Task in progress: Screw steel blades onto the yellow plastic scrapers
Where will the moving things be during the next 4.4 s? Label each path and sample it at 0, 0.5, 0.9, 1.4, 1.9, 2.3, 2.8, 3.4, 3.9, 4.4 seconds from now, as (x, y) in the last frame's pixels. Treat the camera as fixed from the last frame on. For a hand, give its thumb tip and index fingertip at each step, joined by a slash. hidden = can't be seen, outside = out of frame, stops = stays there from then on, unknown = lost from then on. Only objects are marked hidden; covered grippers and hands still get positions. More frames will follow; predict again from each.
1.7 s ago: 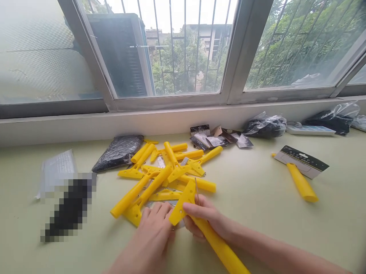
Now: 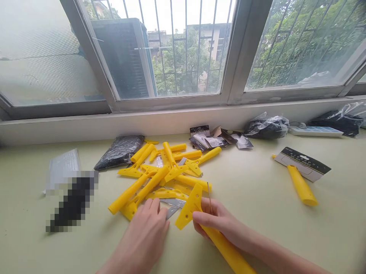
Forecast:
yellow plastic scraper: (209, 230) (208, 231) (207, 227) (203, 228) (206, 216) (204, 219) (202, 223) (203, 241) (202, 246) (200, 248)
steel scraper blade: (171, 212) (174, 208) (177, 205) (180, 200) (178, 201) (185, 210) (188, 226) (192, 250) (188, 254) (187, 253)
thin metal screwdriver: (210, 199) (210, 199) (197, 235) (194, 226) (201, 225) (200, 228) (199, 238) (214, 273) hidden hidden
right hand: (193, 216)/(194, 221) (190, 210)/(189, 217) (199, 227)/(185, 219) (197, 231)/(195, 214) (201, 217)/(210, 220) (198, 222)/(211, 226) (200, 225)/(208, 229) (213, 230)/(202, 231) (211, 237)/(201, 233) (213, 240)/(199, 234)

